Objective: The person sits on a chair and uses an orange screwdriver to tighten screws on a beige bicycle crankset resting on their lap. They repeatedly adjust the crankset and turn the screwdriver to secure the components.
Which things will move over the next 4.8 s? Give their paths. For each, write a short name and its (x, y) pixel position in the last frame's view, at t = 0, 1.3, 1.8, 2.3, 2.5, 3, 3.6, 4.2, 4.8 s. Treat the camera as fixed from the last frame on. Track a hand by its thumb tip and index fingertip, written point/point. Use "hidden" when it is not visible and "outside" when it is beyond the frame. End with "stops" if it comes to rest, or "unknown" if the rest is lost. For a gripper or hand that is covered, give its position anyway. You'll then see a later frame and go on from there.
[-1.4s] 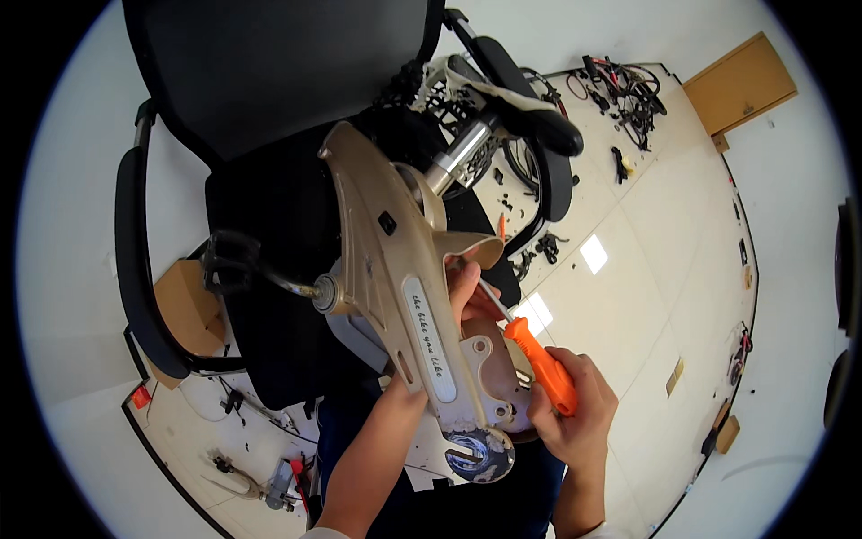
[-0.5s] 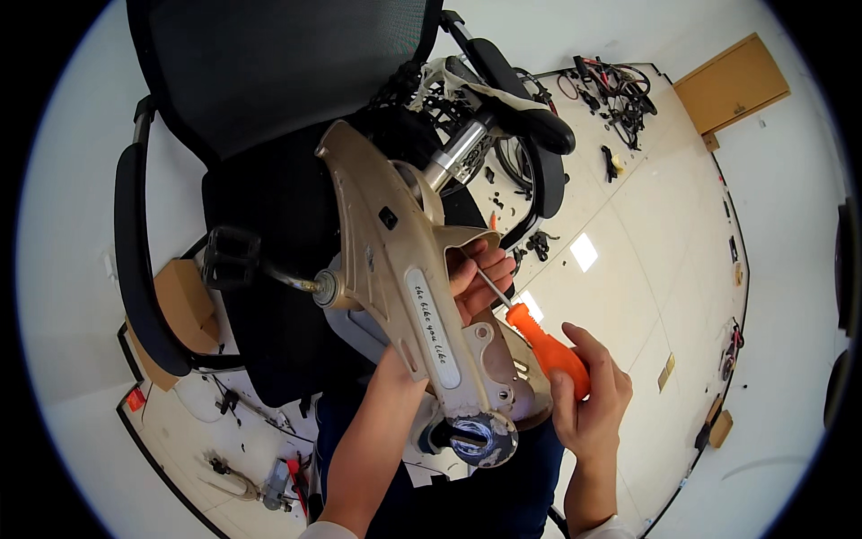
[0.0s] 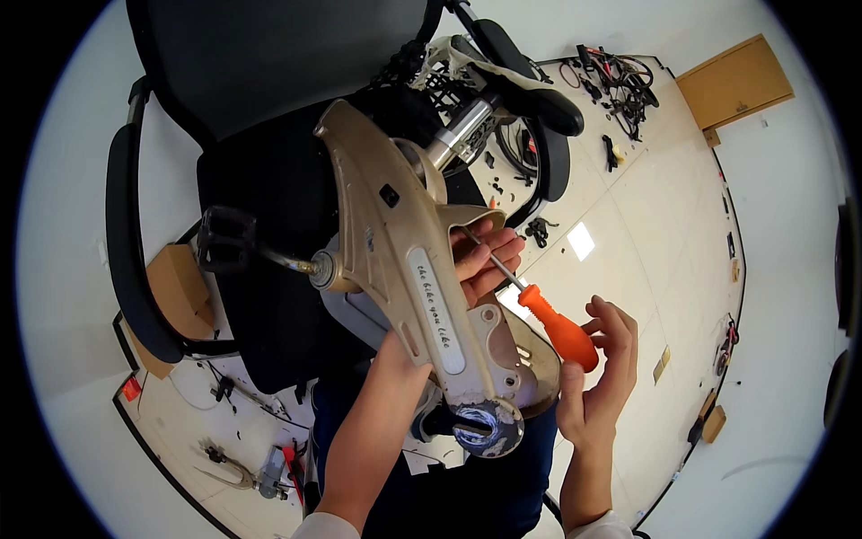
orange-handled screwdriver: (544, 311) (547, 312) (535, 318) (542, 318) (536, 436) (434, 378) (430, 367) (419, 368) (433, 361)
beige bicycle frame with crank and pedal: (405, 251) (404, 255) (402, 250) (412, 248) (422, 242) (433, 241) stops
left hand: (486, 246)/(492, 224) (487, 239)/(496, 230) (475, 241)/(483, 220) (488, 240)/(486, 235) (460, 306)/(461, 286) (394, 290)/(402, 270) (389, 285)/(403, 278) (385, 280)/(401, 288) (383, 281)/(401, 279)
right hand: (557, 355)/(594, 306) (570, 351)/(589, 322) (593, 335)/(573, 336) (551, 369)/(580, 336) (509, 428)/(536, 396) (428, 413)/(456, 382) (429, 407)/(457, 375) (427, 400)/(423, 392) (437, 406)/(457, 366)

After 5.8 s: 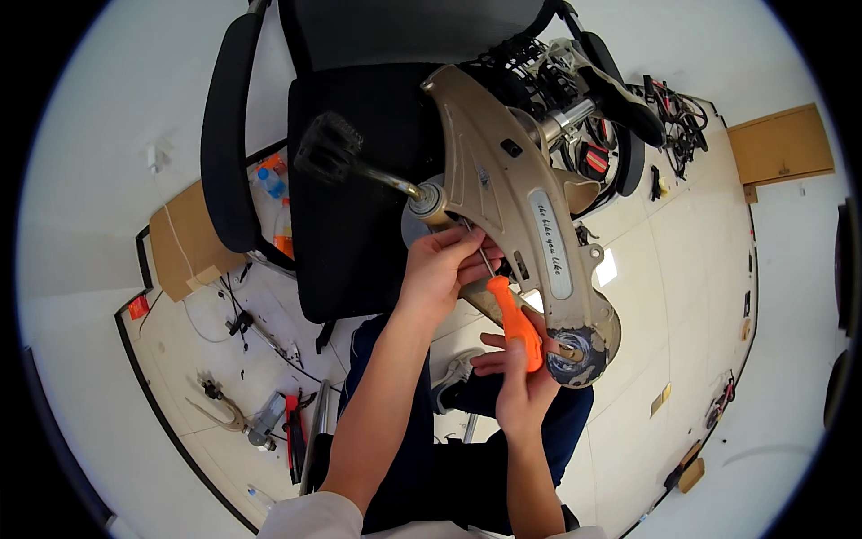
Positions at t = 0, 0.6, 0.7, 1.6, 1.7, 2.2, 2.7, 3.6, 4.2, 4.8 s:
orange-handled screwdriver: (508, 306) (484, 315) (484, 316) (514, 319) (511, 313) (507, 311) (505, 311) (493, 314) stops
right hand: (515, 339)/(522, 316) (505, 346)/(463, 358) (487, 355)/(486, 347) (523, 372)/(548, 347) (519, 368)/(542, 340) (514, 365)/(539, 335) (512, 366)/(535, 337) (488, 363)/(519, 338) stops

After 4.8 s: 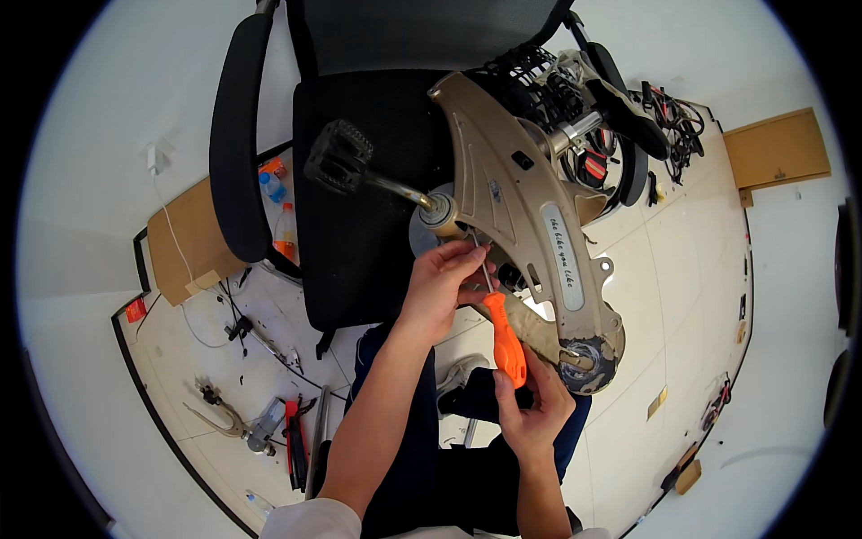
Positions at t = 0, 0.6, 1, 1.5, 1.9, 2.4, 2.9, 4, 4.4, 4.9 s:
orange-handled screwdriver: (501, 323) (501, 322) (507, 316) (604, 311) (602, 294) (603, 292) (618, 284) (628, 282) (615, 287) (619, 283)
beige bicycle frame with crank and pedal: (531, 212) (530, 211) (528, 208) (518, 204) (510, 205) (512, 204) stops
left hand: (482, 249)/(489, 250) (484, 247)/(483, 253) (487, 244)/(485, 251) (575, 241)/(577, 232) (577, 223)/(578, 215) (579, 221)/(575, 215) (575, 217)/(585, 205) (585, 216)/(587, 215) (586, 217)/(590, 210) (593, 218)/(592, 217)
right hand: (495, 373)/(525, 346) (495, 354)/(519, 332) (504, 333)/(506, 323) (598, 337)/(613, 314) (599, 319)/(612, 300) (600, 317)/(614, 298) (616, 321)/(643, 272) (622, 328)/(653, 297) (655, 302)/(649, 297) (643, 299)/(634, 300)

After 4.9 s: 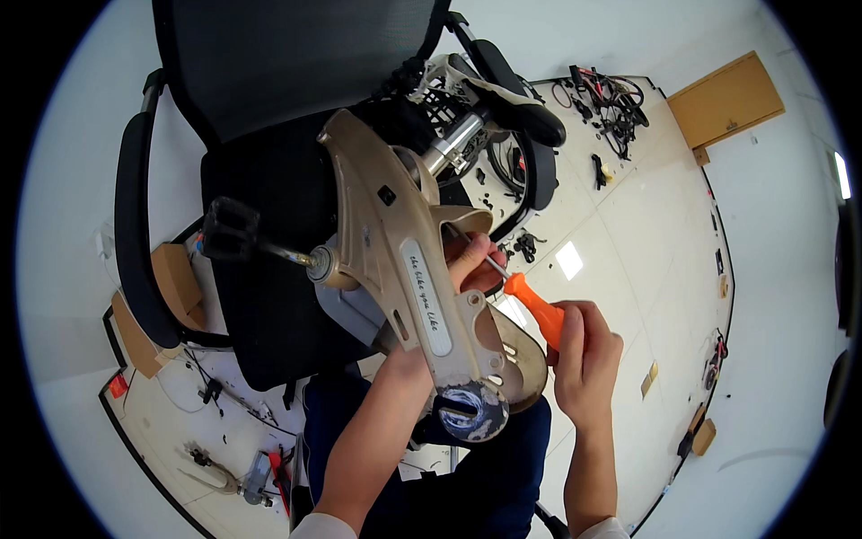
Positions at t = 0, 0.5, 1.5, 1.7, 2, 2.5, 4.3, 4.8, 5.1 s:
orange-handled screwdriver: (532, 300) (508, 429) (400, 367) (398, 363) (413, 356) (406, 358) (409, 363) (405, 362) (398, 365)
beige bicycle frame with crank and pedal: (397, 245) (399, 253) (418, 238) stops
left hand: (484, 238)/(485, 235) (416, 304)/(427, 290) (370, 279)/(377, 265) (370, 278)/(378, 268) (376, 278)/(384, 279) (379, 278)/(385, 281) (377, 292)/(397, 283) (382, 287)/(394, 288) (377, 288)/(389, 289)
right hand: (563, 314)/(555, 315) (484, 424)/(501, 386) (400, 391)/(411, 369) (412, 384)/(409, 367) (446, 365)/(405, 359) (406, 372)/(413, 339) (409, 400)/(425, 366) (399, 399)/(423, 377) (392, 401)/(418, 378)

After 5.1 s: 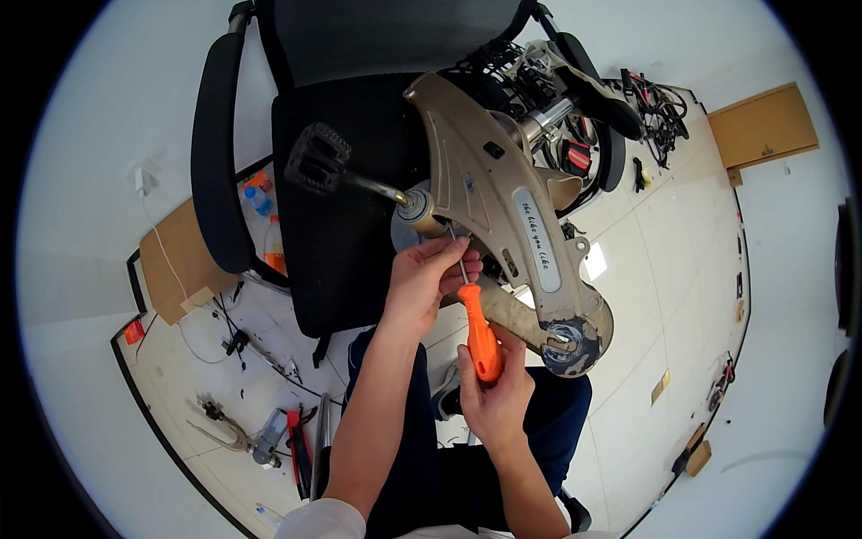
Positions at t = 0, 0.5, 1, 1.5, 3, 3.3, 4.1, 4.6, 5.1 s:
right hand: (464, 352)/(493, 330) (480, 354)/(468, 337) (466, 361)/(488, 331) (499, 338)/(480, 319) (475, 352)/(476, 337) (475, 355)/(480, 340) (480, 355)/(507, 317) (481, 355)/(492, 330) (481, 348)/(473, 336)

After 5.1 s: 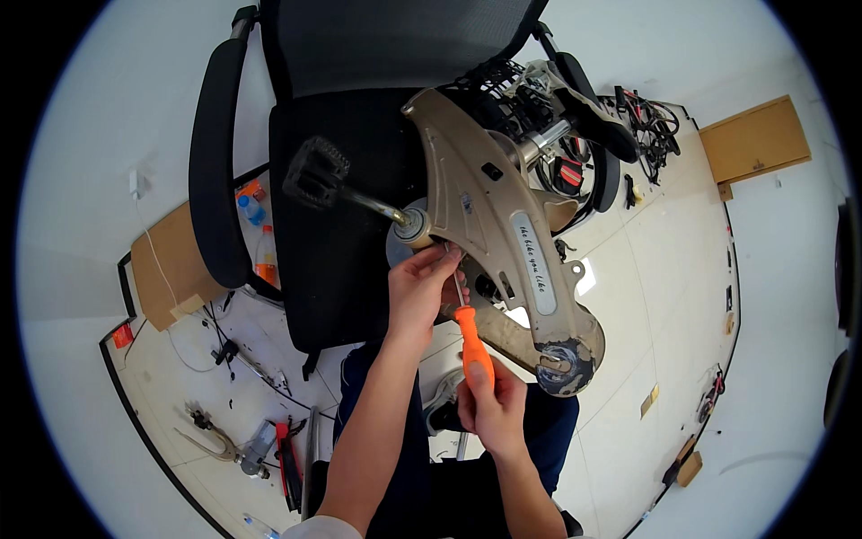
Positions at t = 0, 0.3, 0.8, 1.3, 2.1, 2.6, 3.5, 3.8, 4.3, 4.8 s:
orange-handled screwdriver: (470, 336) (482, 325) (480, 329) (488, 324) (479, 325) (569, 371) (571, 305) stops
beige bicycle frame with crank and pedal: (501, 220) (500, 217) (497, 219) (502, 217) (499, 216) (488, 218) (482, 218) stops
left hand: (457, 253)/(461, 252) (451, 245)/(465, 248) (455, 245)/(461, 250) (454, 249)/(462, 252) (464, 258)/(467, 265) (532, 283)/(530, 258) (551, 225)/(539, 213) (551, 227)/(541, 215) (547, 226)/(539, 215) (543, 225)/(533, 222)
right hand: (473, 365)/(465, 353) (490, 367)/(496, 333) (519, 343)/(457, 376) (515, 349)/(481, 358) (482, 356)/(487, 344) (552, 392)/(582, 355) (569, 343)/(586, 311) (570, 340)/(586, 311) (560, 344)/(583, 306) (563, 340)/(583, 306)

